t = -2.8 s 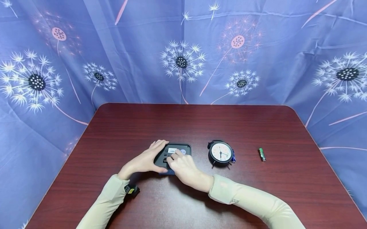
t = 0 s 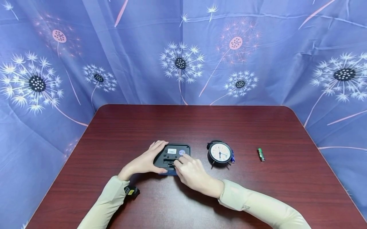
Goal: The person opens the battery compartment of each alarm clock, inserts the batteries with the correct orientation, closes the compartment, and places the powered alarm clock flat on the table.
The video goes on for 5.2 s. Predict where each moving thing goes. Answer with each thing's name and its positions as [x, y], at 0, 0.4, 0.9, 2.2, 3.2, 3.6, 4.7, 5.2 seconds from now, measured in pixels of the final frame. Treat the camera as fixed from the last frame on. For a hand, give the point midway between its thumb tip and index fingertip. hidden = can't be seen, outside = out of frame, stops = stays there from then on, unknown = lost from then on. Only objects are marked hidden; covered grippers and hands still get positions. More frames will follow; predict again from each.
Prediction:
black battery cover: [172, 163] [173, 165] [174, 167] [177, 173] [179, 183] stops
right hand: [178, 168] [179, 169] [181, 171] [185, 175] [184, 183] [185, 183] [187, 187] [186, 187]

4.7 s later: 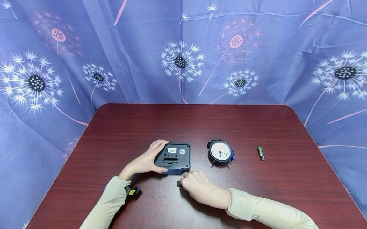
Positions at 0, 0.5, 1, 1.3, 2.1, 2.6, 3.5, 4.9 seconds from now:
blue battery: [233, 158] [233, 158] [233, 158] [233, 158] [233, 158] [233, 158] hidden [220, 153]
right hand: [187, 186] [186, 186] [184, 185] [185, 182] [187, 176] [193, 164] [214, 151] [227, 149]

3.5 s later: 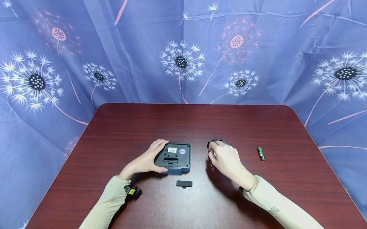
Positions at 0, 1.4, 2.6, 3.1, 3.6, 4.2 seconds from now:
right hand: [214, 151] [227, 149] [237, 155] [237, 158] [237, 158] [235, 154]

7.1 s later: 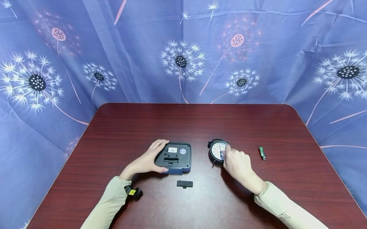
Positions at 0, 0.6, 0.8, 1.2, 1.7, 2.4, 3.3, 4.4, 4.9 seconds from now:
blue battery: [222, 155] [221, 155] [218, 156] hidden hidden [208, 159] [201, 162] [186, 158] [183, 159]
right hand: [228, 153] [225, 155] [223, 155] [218, 157] [214, 158] [209, 158] [202, 162] [191, 157] [186, 158]

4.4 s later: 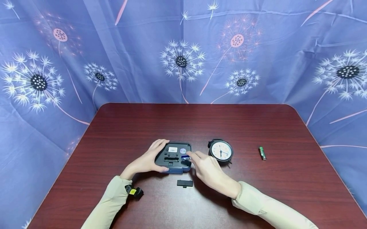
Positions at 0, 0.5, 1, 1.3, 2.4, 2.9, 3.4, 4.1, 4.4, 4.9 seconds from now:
blue battery: [186, 158] [183, 159] [180, 160] [180, 159] [179, 159] [176, 159] [174, 159] stops
right hand: [191, 157] [186, 158] [182, 160] [181, 160] [184, 159] [182, 161] stops

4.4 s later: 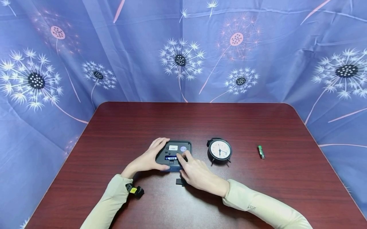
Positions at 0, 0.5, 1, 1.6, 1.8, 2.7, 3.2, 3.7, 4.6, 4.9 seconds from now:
right hand: [181, 162] [181, 161] [181, 161] [181, 162] [180, 164] [180, 164] [181, 165] [180, 165] [181, 167] [187, 176]

